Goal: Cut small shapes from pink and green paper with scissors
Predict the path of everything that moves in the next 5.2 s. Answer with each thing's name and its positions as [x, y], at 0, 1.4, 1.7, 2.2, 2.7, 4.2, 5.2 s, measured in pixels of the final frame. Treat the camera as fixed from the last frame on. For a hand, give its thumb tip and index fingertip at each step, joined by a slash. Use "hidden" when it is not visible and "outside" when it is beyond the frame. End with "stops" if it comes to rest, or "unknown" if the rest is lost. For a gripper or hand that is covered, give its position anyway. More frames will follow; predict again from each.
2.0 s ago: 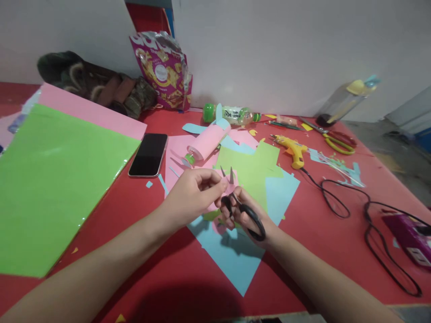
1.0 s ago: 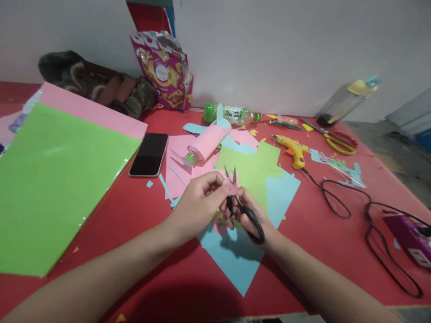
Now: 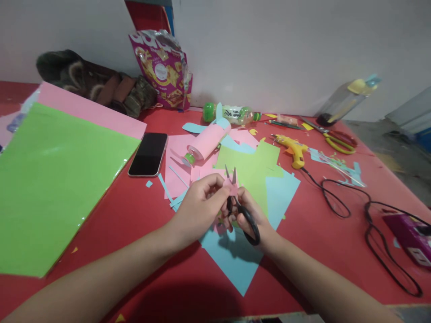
black-handled scissors: [236, 201] [239, 193] [249, 188] [236, 197] [256, 186] [235, 195] [233, 201]
small pink paper piece: [230, 187] [230, 184] [231, 201] [223, 215] [234, 194] [216, 173] [223, 178]
left hand: [231, 187]/[228, 199] [228, 185]/[222, 197] [229, 200]/[222, 209] [218, 216]/[212, 223] [238, 193]/[230, 207] [217, 167]/[211, 178] [224, 179]/[217, 190]
right hand: [238, 217]/[236, 207] [238, 200]/[242, 198] [234, 198]/[250, 190] [220, 221]/[239, 196] [236, 192]/[259, 184] [230, 208]/[237, 194] [237, 217]/[234, 200]

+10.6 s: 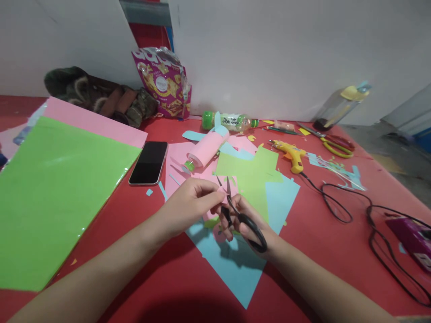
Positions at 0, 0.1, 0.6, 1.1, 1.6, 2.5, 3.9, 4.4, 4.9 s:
black-handled scissors: [234, 210] [234, 210] [234, 207] [236, 208] [236, 207] [235, 207] [233, 208] [247, 196] [242, 202]
small pink paper piece: [224, 191] [224, 191] [224, 191] [226, 192] [227, 193] [227, 192] [227, 191] [231, 201] [228, 219]
left hand: [224, 194]/[222, 212] [225, 194]/[223, 214] [224, 193]/[222, 213] [230, 191]/[228, 212] [230, 193]/[231, 215] [232, 192]/[229, 213] [230, 191]/[229, 211] [232, 197]/[226, 217] [227, 222]/[226, 242]
right hand: [243, 227]/[235, 213] [242, 225]/[235, 213] [243, 222]/[237, 213] [249, 225]/[236, 212] [246, 224]/[237, 213] [239, 223]/[235, 212] [234, 224]/[238, 213] [242, 206]/[247, 196] [225, 221]/[244, 200]

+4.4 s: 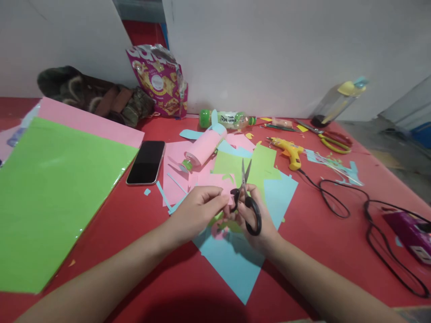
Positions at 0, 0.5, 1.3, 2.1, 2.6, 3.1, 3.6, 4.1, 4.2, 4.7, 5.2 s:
black-handled scissors: [244, 194] [240, 199] [254, 190] [242, 194] [246, 193] [246, 192] [239, 195] [226, 207] stops
small pink paper piece: [229, 199] [226, 217] [233, 198] [228, 205] [222, 199] [229, 202] [221, 186] [212, 172] [213, 175] [218, 180] [219, 181]
left hand: [230, 195]/[224, 215] [225, 220]/[225, 240] [236, 202]/[228, 214] [228, 204]/[218, 216] [215, 201]/[212, 210] [229, 201]/[223, 212] [221, 185]/[215, 195] [213, 175]/[209, 184] [215, 178]/[210, 187] [218, 181]/[213, 193] [220, 181]/[215, 194]
right hand: [240, 203]/[244, 194] [223, 219]/[242, 198] [237, 197]/[258, 188] [226, 206]/[247, 192] [228, 205]/[249, 191] [229, 205]/[249, 190] [226, 205]/[242, 195] [228, 224]/[229, 208] [228, 223]/[230, 207] [234, 222]/[232, 208] [234, 222]/[232, 208]

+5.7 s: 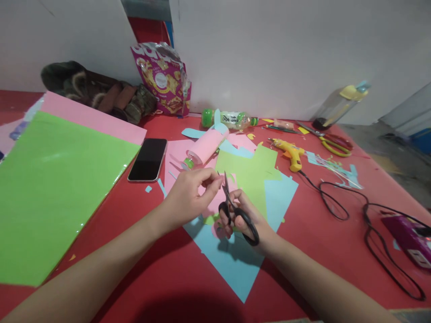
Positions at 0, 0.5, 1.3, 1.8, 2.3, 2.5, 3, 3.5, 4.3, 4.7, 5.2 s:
black-handled scissors: [230, 205] [237, 199] [254, 192] [250, 192] [252, 192] [252, 193] [251, 192] [245, 191] [230, 207] stops
small pink paper piece: [222, 179] [222, 180] [232, 199] [232, 199] [231, 199] [233, 198] [233, 199] [227, 191] [219, 179] stops
left hand: [222, 180]/[217, 191] [222, 179]/[218, 191] [232, 198]/[225, 211] [232, 199]/[226, 212] [225, 191]/[219, 206] [231, 199]/[225, 210] [235, 199]/[228, 211] [227, 189]/[220, 202] [218, 177]/[215, 187] [220, 179]/[217, 189] [220, 179]/[217, 190]
right hand: [237, 220]/[233, 207] [236, 210]/[239, 200] [233, 202]/[255, 192] [231, 205]/[253, 193] [231, 201]/[253, 193] [232, 203]/[254, 193] [231, 202]/[254, 193] [233, 199]/[246, 195] [232, 220]/[235, 214] stops

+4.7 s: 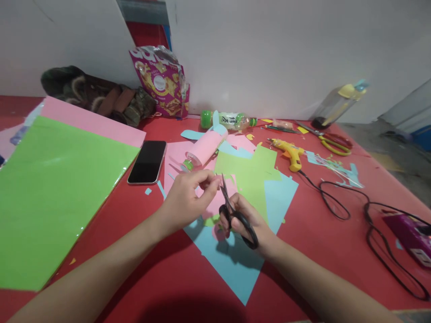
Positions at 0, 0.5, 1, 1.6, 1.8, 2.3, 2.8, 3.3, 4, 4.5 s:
left hand: [219, 181]/[216, 191] [219, 180]/[216, 192] [218, 181]/[215, 192] [219, 181]/[215, 193] [220, 181]/[214, 194] [221, 182]/[215, 196] [221, 182]/[214, 197] [220, 184]/[213, 197] stops

